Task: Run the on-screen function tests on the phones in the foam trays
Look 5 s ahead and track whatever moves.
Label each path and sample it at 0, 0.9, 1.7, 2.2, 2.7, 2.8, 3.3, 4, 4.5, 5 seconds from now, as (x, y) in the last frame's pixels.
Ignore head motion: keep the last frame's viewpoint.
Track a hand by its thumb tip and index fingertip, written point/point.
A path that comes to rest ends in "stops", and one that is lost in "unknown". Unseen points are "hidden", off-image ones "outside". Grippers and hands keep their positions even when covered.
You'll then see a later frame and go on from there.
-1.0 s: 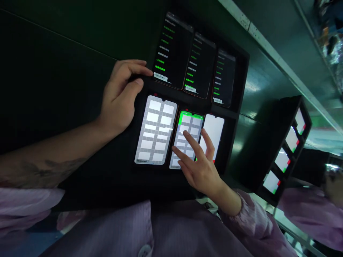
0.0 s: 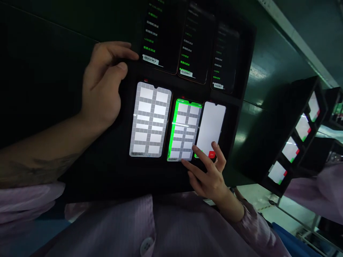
left hand: (121, 74)/(135, 58) (122, 75)/(135, 59) (126, 66)/(136, 59) (124, 63)/(137, 59) (123, 59)/(135, 60) (125, 63)/(135, 60) (124, 69)/(136, 62) (123, 73)/(137, 62) (123, 70)/(136, 62) (123, 73)/(137, 63)
right hand: (190, 168)/(181, 160) (186, 166)/(178, 161) (192, 132)/(182, 125) (202, 115)/(192, 108) (201, 141)/(194, 137) (200, 150)/(193, 147) (197, 167)/(189, 164) (178, 168)/(171, 161) (179, 160)/(171, 152) (199, 155)/(191, 152)

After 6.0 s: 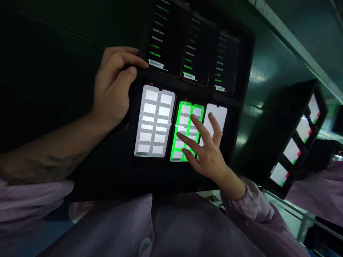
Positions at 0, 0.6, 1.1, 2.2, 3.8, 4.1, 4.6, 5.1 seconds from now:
left hand: (132, 70)/(145, 67) (136, 63)/(144, 67) (136, 67)/(145, 67) (133, 71)/(145, 68) unknown
right hand: (185, 147)/(177, 135) (192, 148)/(185, 139) (206, 146)/(199, 146) (205, 130)/(198, 121) (182, 106)/(190, 113) (202, 94)/(192, 97) (183, 100)/(174, 95) (157, 104)/(149, 90)

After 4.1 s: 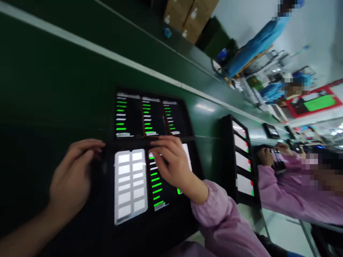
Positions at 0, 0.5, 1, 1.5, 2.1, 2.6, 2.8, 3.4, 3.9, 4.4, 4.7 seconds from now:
right hand: (153, 152)/(148, 152) (144, 152)/(137, 150) (122, 161)/(114, 152) (123, 185)/(113, 177) (124, 230)/(112, 225) (141, 220)/(130, 213) (150, 214)/(140, 209) (149, 197)/(141, 193) (145, 163)/(138, 159) (140, 158)/(129, 154) (138, 167)/(124, 163)

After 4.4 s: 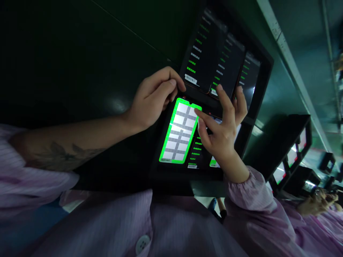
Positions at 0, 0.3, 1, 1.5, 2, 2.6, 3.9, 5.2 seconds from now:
right hand: (200, 119)/(192, 108) (193, 127)/(184, 116) (176, 172)/(172, 164) (181, 171)/(187, 174) (173, 167)/(182, 167) (192, 164)/(198, 166) (192, 145)/(196, 150) (209, 145)/(209, 148)

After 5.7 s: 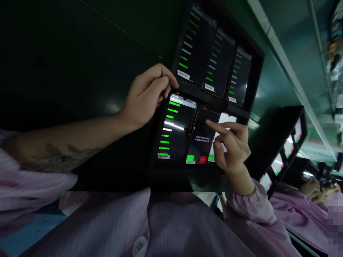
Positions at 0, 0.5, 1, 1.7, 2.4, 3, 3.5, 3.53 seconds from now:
right hand: (212, 139)/(210, 147) (200, 167)/(203, 177) (198, 150)/(199, 161) (186, 140)/(188, 152) (184, 146)/(190, 159) (187, 149)/(192, 162) (184, 149)/(190, 163) (184, 149)/(189, 163)

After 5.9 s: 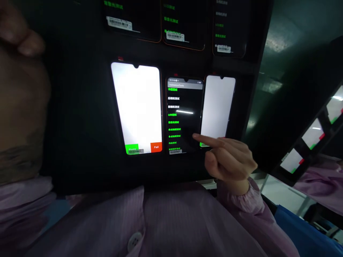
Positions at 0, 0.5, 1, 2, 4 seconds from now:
black foam tray holding six phones: (185, 64) (185, 64) (183, 67) (183, 116) (184, 112)
right hand: (203, 147)/(209, 165) (196, 132)/(207, 152) (282, 90)/(267, 77) (192, 83)/(199, 89) (258, 83)/(239, 102)

